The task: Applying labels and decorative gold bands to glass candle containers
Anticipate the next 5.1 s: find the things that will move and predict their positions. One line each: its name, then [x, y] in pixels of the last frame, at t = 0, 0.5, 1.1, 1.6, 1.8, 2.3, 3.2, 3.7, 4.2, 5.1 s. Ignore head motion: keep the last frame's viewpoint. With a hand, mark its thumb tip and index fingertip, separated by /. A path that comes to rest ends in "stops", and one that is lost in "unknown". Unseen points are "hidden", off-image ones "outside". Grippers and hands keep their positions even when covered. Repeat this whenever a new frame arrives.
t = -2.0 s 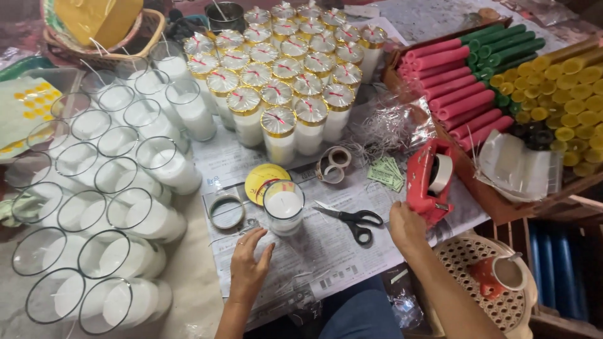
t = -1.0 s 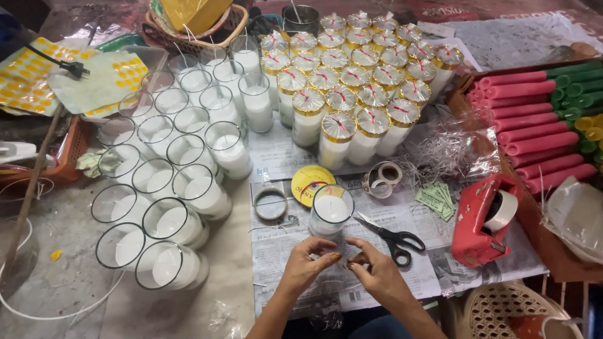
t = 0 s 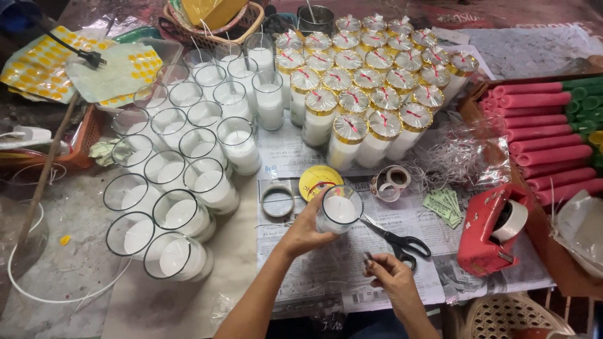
white candle in clear glass: [338, 211] [342, 213] [362, 229] [359, 230] [360, 230] [362, 230] [362, 230] [362, 229] [364, 229] [336, 229]
small metal nail clipper: [368, 259] [385, 258] [400, 238] hidden hidden hidden [379, 230] [377, 228] [379, 231] [384, 235]
left hand: [337, 234]/[329, 186] [346, 242]/[330, 186] [357, 248]/[349, 207] [358, 247]/[361, 209] [359, 247]/[361, 209] [360, 249]/[363, 209] [359, 249]/[362, 209] [358, 248]/[360, 209] [361, 248]/[361, 209] [346, 261]/[321, 202]
right hand: [370, 262]/[367, 262] [388, 262]/[386, 258] [406, 244]/[405, 239] [383, 218]/[383, 229] [382, 217]/[382, 227] [387, 221]/[387, 231] [387, 232]/[388, 239] [386, 229]/[386, 235] [384, 239]/[385, 238] [388, 243]/[387, 238]

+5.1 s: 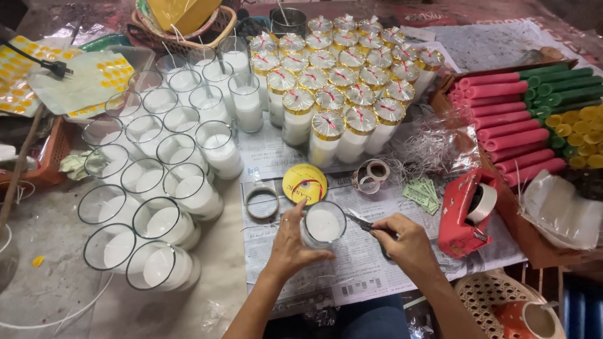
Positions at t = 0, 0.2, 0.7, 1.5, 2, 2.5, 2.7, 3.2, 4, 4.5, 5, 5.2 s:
white candle in clear glass: [322, 225] [326, 227] [349, 232] [349, 229] [350, 229] [352, 230] [353, 231] [353, 230] [292, 239] [290, 245] [309, 221] [340, 229]
small metal nail clipper: [368, 227] [373, 226] hidden hidden hidden hidden hidden hidden [398, 236] [411, 212] stops
left hand: [334, 256]/[305, 200] [333, 256]/[320, 202] [352, 253]/[349, 209] [352, 254]/[352, 207] [352, 254]/[352, 206] [353, 253]/[354, 206] [352, 254]/[355, 207] [353, 254]/[356, 207] [262, 230]/[287, 226] [260, 231]/[287, 227] [333, 231]/[293, 197] [355, 252]/[323, 209]
right hand: [373, 234]/[372, 230] [378, 230]/[377, 225] [370, 215]/[372, 221] [375, 220]/[374, 227] [374, 214]/[374, 224] [378, 222]/[377, 231] [377, 223]/[379, 229] [378, 223]/[380, 231] [405, 246]/[403, 242] [411, 216]/[414, 210] [384, 226]/[391, 205] [371, 236]/[374, 217]

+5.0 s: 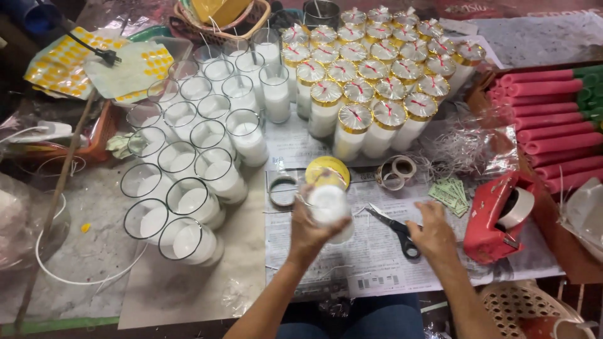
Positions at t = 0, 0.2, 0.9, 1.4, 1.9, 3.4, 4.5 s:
white candle in clear glass: [330, 211] [361, 222] [354, 221] stops
green paper label: hidden hidden hidden hidden [445, 187] [380, 257] [409, 245]
left hand: [353, 223]/[315, 187] [374, 246]/[344, 201] [306, 234]/[297, 209] [305, 260]/[300, 243] [313, 260]/[310, 247] [380, 262]/[377, 267] [359, 228]/[351, 205]
right hand: [406, 224]/[415, 204] [391, 233]/[396, 214] [413, 225]/[409, 219] [448, 206]/[440, 209] [453, 192]/[455, 195] [397, 251]/[391, 243] [419, 251]/[417, 250]

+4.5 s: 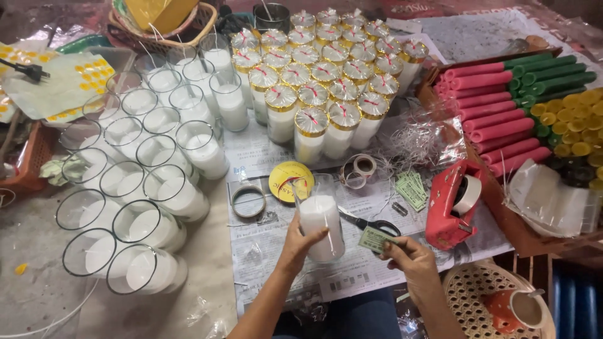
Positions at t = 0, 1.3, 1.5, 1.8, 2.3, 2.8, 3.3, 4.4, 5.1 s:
white candle in clear glass: [319, 220] [326, 223] [324, 224] [311, 225] [316, 226] [318, 224] [325, 222] [330, 229] [324, 223]
green paper label: [376, 240] [331, 241] [329, 243] [314, 242] [320, 245] [322, 240] [331, 243] [341, 244] [345, 238]
left hand: [325, 231]/[317, 207] [332, 245]/[320, 212] [333, 247]/[316, 214] [317, 247]/[307, 222] [324, 248]/[313, 217] [325, 245]/[313, 216] [334, 246]/[318, 214] [327, 247]/[327, 223] [334, 252]/[323, 218]
right hand: [386, 246]/[384, 244] [341, 241]/[347, 243] [338, 242]/[344, 243] [469, 229]/[467, 231] [466, 224]/[464, 225] [444, 243]/[443, 243] [348, 240]/[362, 248] [476, 233]/[473, 232] [447, 247]/[444, 247]

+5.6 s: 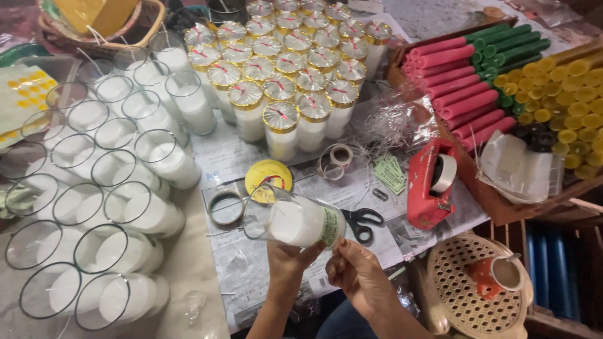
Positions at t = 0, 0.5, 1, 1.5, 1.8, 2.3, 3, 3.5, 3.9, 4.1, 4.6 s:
white candle in clear glass: [295, 220] [288, 226] [285, 229] [288, 218] [308, 226] [331, 228] stops
small metal nail clipper: [380, 194] [380, 194] [379, 194] [378, 192] [378, 193] [351, 216] [345, 216] [346, 216] hidden hidden hidden
green paper label: [330, 227] [325, 229] [310, 240] hidden hidden hidden hidden hidden hidden hidden hidden
left hand: [325, 243]/[304, 215] [317, 251]/[269, 214] [297, 252]/[276, 216] [307, 245]/[281, 207] [311, 245]/[287, 209] [324, 243]/[314, 213] [322, 244]/[315, 213] [321, 246]/[315, 213] [323, 243]/[316, 213] [323, 243]/[317, 214] [329, 239]/[318, 214]
right hand: [340, 240]/[342, 252] [316, 249]/[327, 261] [384, 199]/[383, 192] [378, 196]/[380, 192] [380, 198]/[381, 192] [361, 222]/[360, 220] [356, 214]/[357, 216] [354, 214]/[357, 216] [356, 214]/[355, 221] [354, 219]/[355, 222] [350, 222]/[355, 223]

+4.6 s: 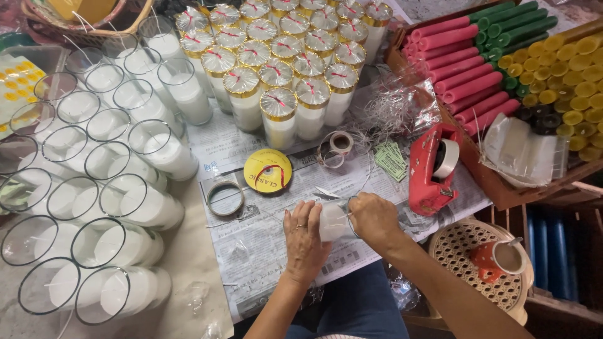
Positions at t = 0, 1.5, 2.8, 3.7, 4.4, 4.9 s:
white candle in clear glass: [334, 221] [310, 206] [308, 211] stops
small roll of round stickers: [332, 158] [332, 158] [315, 148] [315, 151] [327, 163] [327, 163]
small round sticker: hidden hidden hidden [334, 148] [301, 174] [299, 211]
left hand: [331, 232]/[319, 207] [301, 234]/[292, 191] [314, 165]/[314, 165] [314, 162]/[317, 159] [299, 202]/[306, 182] [291, 226]/[299, 214]
right hand: [352, 214]/[357, 214] [333, 229]/[331, 210] [318, 156]/[318, 158] [336, 152]/[333, 153] [317, 184]/[305, 176] [310, 211]/[307, 212]

